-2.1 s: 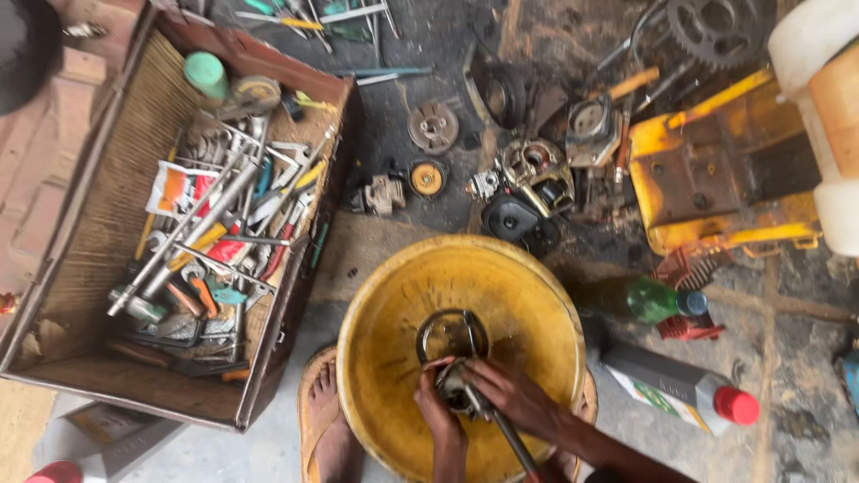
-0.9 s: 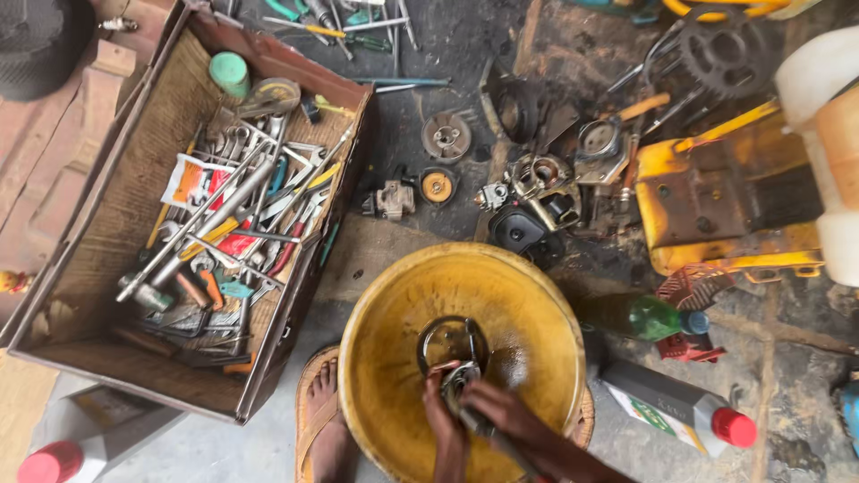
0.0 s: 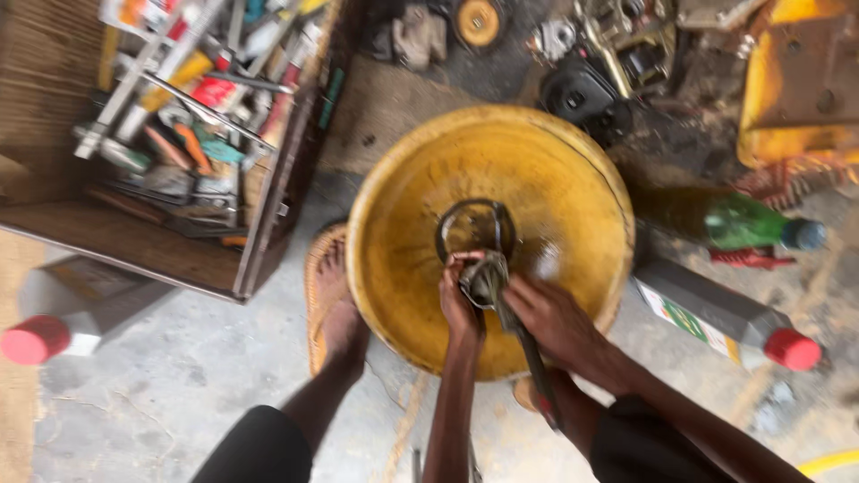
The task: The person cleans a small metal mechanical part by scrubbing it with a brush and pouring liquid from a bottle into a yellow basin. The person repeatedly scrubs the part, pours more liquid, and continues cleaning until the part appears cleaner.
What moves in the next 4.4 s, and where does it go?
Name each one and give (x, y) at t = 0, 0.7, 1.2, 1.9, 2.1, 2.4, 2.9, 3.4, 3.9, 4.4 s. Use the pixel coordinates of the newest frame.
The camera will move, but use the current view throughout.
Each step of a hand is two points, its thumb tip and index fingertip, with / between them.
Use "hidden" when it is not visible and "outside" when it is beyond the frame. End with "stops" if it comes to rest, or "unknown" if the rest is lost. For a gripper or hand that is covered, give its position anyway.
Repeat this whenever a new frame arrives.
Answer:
small metal engine housing: (483, 279) (458, 254) (434, 268) (439, 270) (444, 263) (459, 266) (450, 253) (455, 245) (465, 257) (461, 269)
paintbrush with dark, red-tipped handle: (521, 338) (481, 316) (485, 301) (480, 307) (488, 323) (510, 313) (487, 305) (492, 280) (511, 288) (509, 324)
left hand: (447, 265)/(471, 256) (420, 240)/(454, 231) (438, 233)/(454, 234) (429, 246)/(446, 240) (419, 248)/(437, 240) (427, 252)/(447, 243) (419, 240)/(440, 235) (421, 232)/(444, 227) (428, 242)/(451, 238) (424, 249)/(446, 247)
right hand: (518, 324)/(507, 294) (481, 296)/(467, 278) (468, 281)/(448, 261) (465, 292)/(451, 273) (477, 295)/(464, 276) (482, 283)/(473, 256) (476, 294)/(463, 271) (464, 273)/(454, 265) (482, 284)/(474, 246) (492, 316)/(474, 286)

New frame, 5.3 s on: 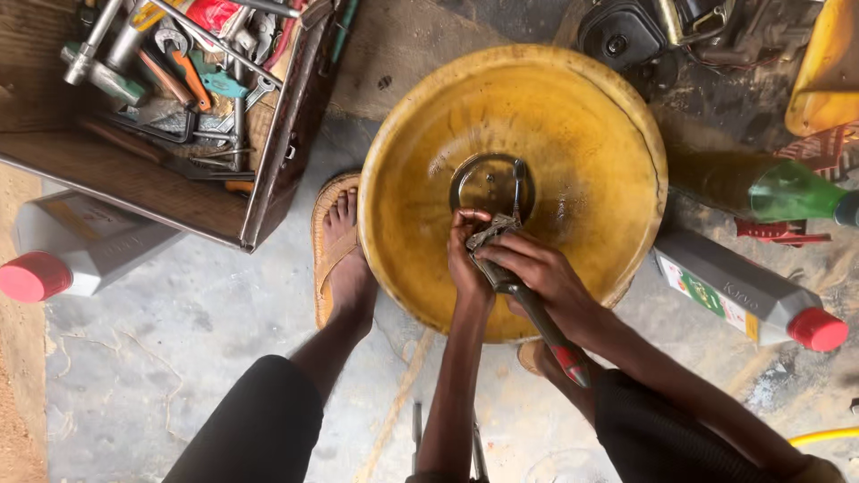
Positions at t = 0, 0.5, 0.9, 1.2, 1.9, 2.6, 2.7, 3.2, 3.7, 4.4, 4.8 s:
small metal engine housing: (493, 237) (496, 252) (486, 249) (472, 232) (449, 223) (473, 238) (470, 239) (479, 240) (489, 240) (457, 229) (462, 243)
paintbrush with dark, red-tipped handle: (529, 303) (532, 303) (537, 311) (595, 263) (520, 295) (522, 283) (515, 297) (529, 315) (537, 309) (505, 308) (594, 291)
left hand: (460, 227)/(480, 223) (458, 228)/(485, 224) (452, 227)/(472, 219) (428, 212)/(459, 207) (409, 210)/(452, 198) (442, 225)/(465, 213) (440, 228)/(470, 219) (447, 226)/(484, 217) (462, 225)/(486, 216) (421, 207)/(469, 193) (433, 215)/(459, 208)
right hand: (512, 297)/(488, 261) (514, 268)/(505, 237) (526, 273)/(505, 249) (561, 234)/(555, 210) (522, 280)/(506, 254) (505, 265)/(487, 235) (504, 272)/(486, 245) (518, 274)/(493, 251) (523, 272)/(506, 254) (508, 285)/(483, 259) (536, 250)/(534, 233)

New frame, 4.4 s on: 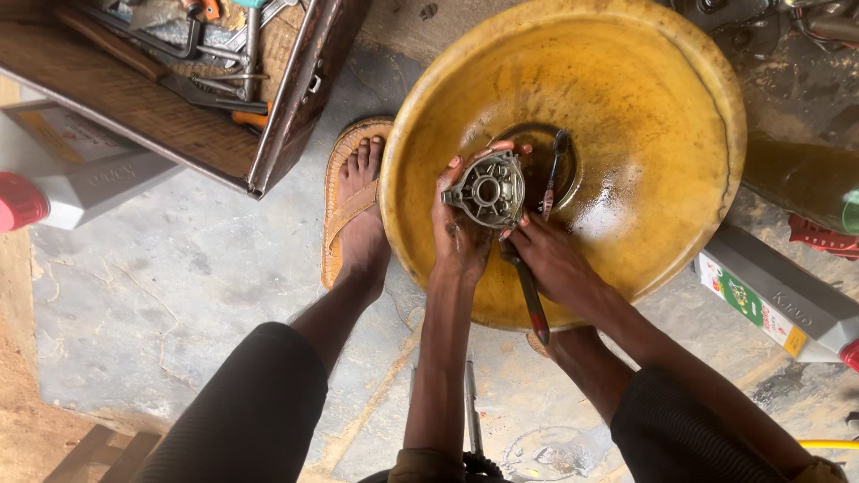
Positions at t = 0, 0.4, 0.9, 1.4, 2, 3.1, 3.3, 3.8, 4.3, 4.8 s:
small metal engine housing: (489, 190) (489, 204) (504, 217) (504, 219) (515, 220) (513, 178) (519, 189) (526, 182) (522, 192) (517, 184)
paintbrush with dark, red-tipped handle: (523, 278) (637, 282) (562, 277) (565, 287) (587, 290) (527, 281) (532, 285) (635, 281) (591, 250) (577, 250)
left hand: (450, 159)/(509, 149) (460, 169)/(491, 163) (482, 183)/(504, 184) (469, 185)/(498, 184) (477, 184)/(507, 182) (479, 168)/(497, 129) (491, 168)/(514, 144) (520, 187)/(472, 160) (493, 184)/(494, 169) (503, 184)/(517, 165)
right hand: (529, 254)/(508, 223) (577, 226)/(579, 207) (542, 237)/(537, 194) (551, 239)/(533, 222) (563, 246)/(544, 225) (523, 249)/(504, 227) (534, 262)/(519, 232) (588, 230)/(592, 202) (575, 211)/(572, 181) (565, 224)/(552, 187)

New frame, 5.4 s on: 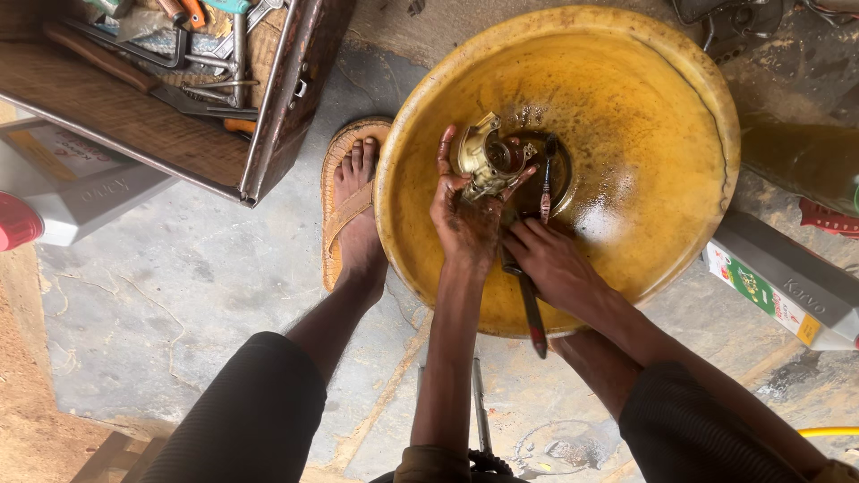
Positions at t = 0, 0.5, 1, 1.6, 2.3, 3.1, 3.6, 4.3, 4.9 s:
small metal engine housing: (489, 158) (513, 171) (504, 172) (493, 174) (503, 178) (494, 172) (506, 186) stops
paintbrush with dark, red-tipped handle: (525, 290) (562, 304) (575, 290) (580, 290) (568, 278) (645, 271) (591, 250) (601, 234) (603, 239)
left hand: (462, 178)/(455, 126) (472, 148)/(492, 130) (462, 164)/(480, 151) (451, 156)/(467, 139) (462, 162)/(479, 145) (458, 170)/(476, 167) (465, 173)/(486, 175) (481, 182)/(494, 173) (488, 199)/(479, 156)
right hand: (530, 257)/(503, 233) (547, 261)/(535, 236) (551, 259)/(541, 223) (564, 261)/(540, 223) (530, 240)/(515, 220) (582, 230)/(575, 206) (567, 221)/(548, 183) (588, 228)/(568, 180) (579, 222)/(572, 175)

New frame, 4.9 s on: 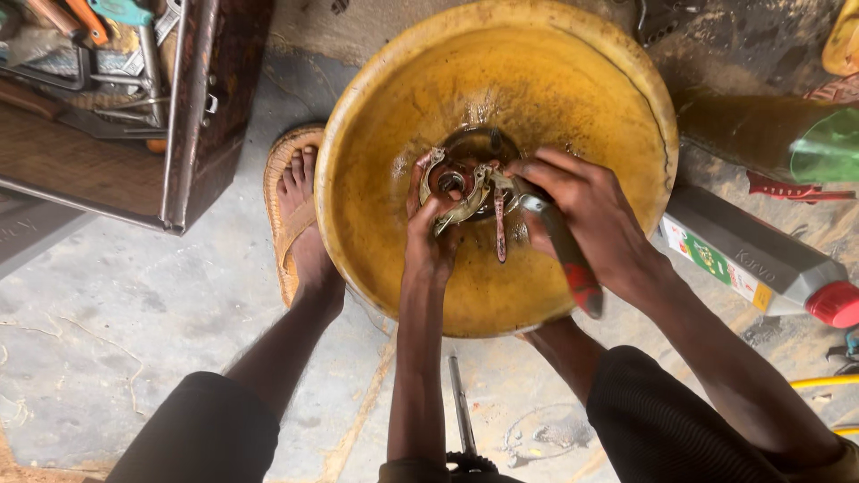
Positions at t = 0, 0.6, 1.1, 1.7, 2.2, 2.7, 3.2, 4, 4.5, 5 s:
small metal engine housing: (458, 188) (452, 189) (451, 185) (438, 173) (441, 184) (452, 188) (424, 181) (457, 191) (459, 179) (447, 185)
paintbrush with dark, red-tipped handle: (553, 228) (566, 242) (552, 235) (502, 270) (599, 255) (508, 262) (524, 258) (529, 238) (533, 227) (549, 238)
left hand: (440, 202)/(429, 159) (431, 198)/(415, 166) (429, 189)/(415, 154) (446, 187)/(414, 147) (399, 166)/(416, 149) (421, 176)/(413, 167) (441, 184)/(420, 144) (483, 207)/(466, 164) (476, 204)/(460, 150) (461, 202)/(434, 161)
right hand: (529, 215)/(513, 169) (533, 217)/(513, 171) (535, 204)/(519, 168) (495, 254)/(465, 223) (539, 207)/(537, 185) (474, 226)/(458, 201) (499, 245)/(485, 221) (494, 182)/(479, 165) (518, 184)/(494, 157) (507, 199)/(498, 179)

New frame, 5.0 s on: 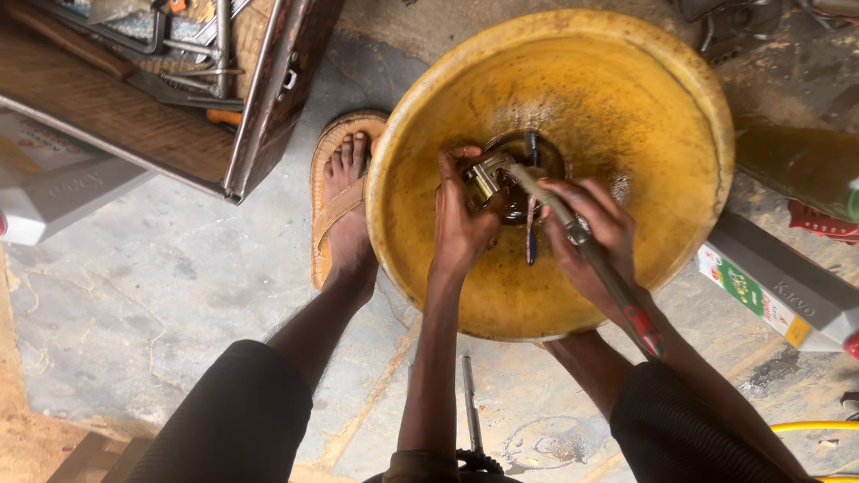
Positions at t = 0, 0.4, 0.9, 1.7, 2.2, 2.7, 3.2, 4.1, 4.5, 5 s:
small metal engine housing: (487, 178) (486, 171) (496, 176) (504, 190) (511, 195) (519, 192) (502, 176) (465, 188) (482, 200) (493, 207)
paintbrush with dark, red-tipped handle: (585, 244) (505, 290) (552, 231) (542, 207) (557, 214) (598, 204) (592, 263) (589, 269) (547, 275) (546, 288)
left hand: (498, 197)/(478, 154) (491, 186)/(469, 153) (508, 191)/(485, 145) (516, 205)/(503, 159) (520, 209)/(506, 158) (516, 216)/(508, 165) (511, 188)/(492, 148) (419, 158)/(458, 124) (446, 177)/(487, 168) (453, 176)/(486, 174)
right hand: (547, 201)/(543, 179) (509, 270)/(488, 236) (534, 208)/(524, 166) (529, 185)/(518, 154) (545, 194)/(534, 159) (556, 169)/(555, 141) (553, 237)/(546, 215) (550, 243)/(547, 212) (513, 250)/(489, 225) (525, 253)/(509, 226)

